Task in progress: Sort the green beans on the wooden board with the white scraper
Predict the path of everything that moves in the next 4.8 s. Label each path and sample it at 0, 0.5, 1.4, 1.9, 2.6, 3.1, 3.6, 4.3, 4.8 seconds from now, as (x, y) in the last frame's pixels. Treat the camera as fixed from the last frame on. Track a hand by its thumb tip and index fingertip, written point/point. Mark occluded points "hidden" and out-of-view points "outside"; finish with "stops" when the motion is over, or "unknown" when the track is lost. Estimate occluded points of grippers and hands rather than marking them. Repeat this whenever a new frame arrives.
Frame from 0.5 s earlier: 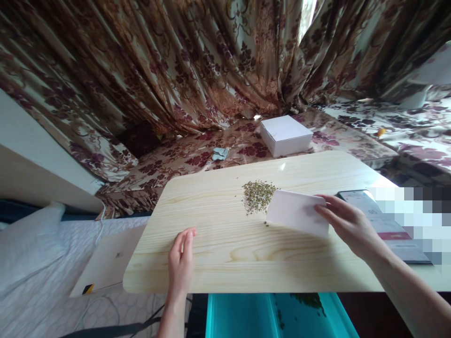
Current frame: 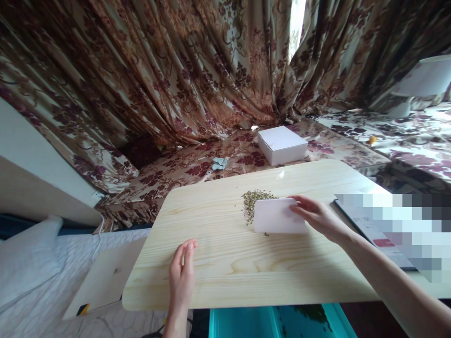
white plastic scraper: (280, 216) (285, 246) (315, 223) (303, 219) (296, 216) (294, 217) (294, 218) (294, 218) (291, 219)
left hand: (191, 244)/(195, 242) (191, 245)/(194, 244) (192, 244)/(195, 242) (192, 245)/(195, 243) (192, 244)/(195, 243) (205, 246)/(204, 240) (209, 258)/(206, 245) stops
right hand: (288, 205)/(284, 201) (289, 224)/(282, 222) (332, 215)/(331, 207) (319, 215)/(318, 208) (312, 211)/(311, 204) (307, 210)/(306, 204) (308, 209)/(306, 204) (309, 209)/(306, 203) (304, 211)/(301, 205)

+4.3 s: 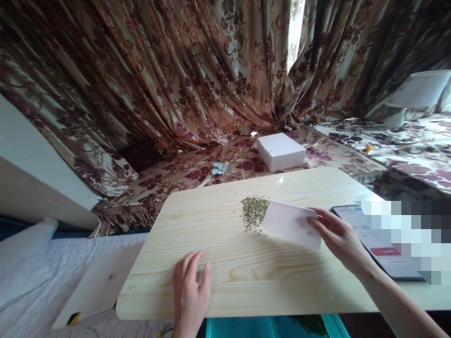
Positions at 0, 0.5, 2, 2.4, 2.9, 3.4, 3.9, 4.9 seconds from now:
white plastic scraper: (292, 224) (289, 226) (292, 228) (290, 223) (281, 226) (293, 274) (285, 224) (289, 282)
right hand: (306, 217)/(303, 210) (302, 218)/(299, 212) (305, 219)/(303, 214) (303, 216)/(302, 210) (290, 213)/(285, 210) (298, 244)/(290, 244) (301, 216)/(293, 211) (294, 254)/(288, 256)

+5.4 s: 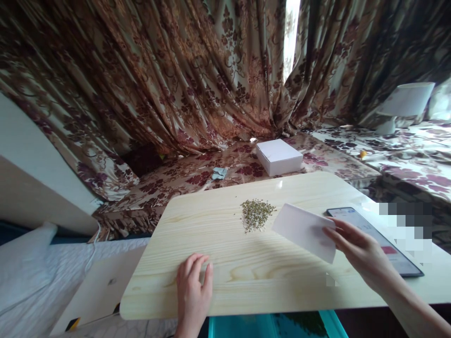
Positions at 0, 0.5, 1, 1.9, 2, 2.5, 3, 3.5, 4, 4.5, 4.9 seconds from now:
white plastic scraper: (304, 231) (287, 222) (297, 232) (289, 233) (293, 235) (294, 236) (291, 231) (292, 235) (291, 235) (291, 237) (287, 234)
right hand: (323, 227)/(321, 221) (301, 216)/(300, 211) (314, 226)/(312, 220) (303, 225)/(302, 221) (307, 227)/(305, 221) (309, 228)/(309, 223) (305, 224)/(304, 218) (306, 227)/(305, 222) (303, 226)/(300, 222) (304, 228)/(301, 223) (298, 223)/(296, 218)

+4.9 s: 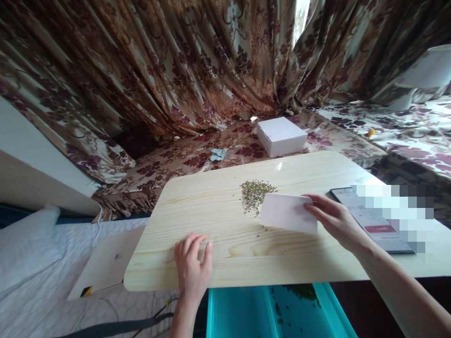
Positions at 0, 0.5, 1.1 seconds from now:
white plastic scraper: (289, 213) (275, 212) (267, 231)
right hand: (302, 203)/(299, 198) (283, 198)/(278, 196) (272, 211)/(268, 213)

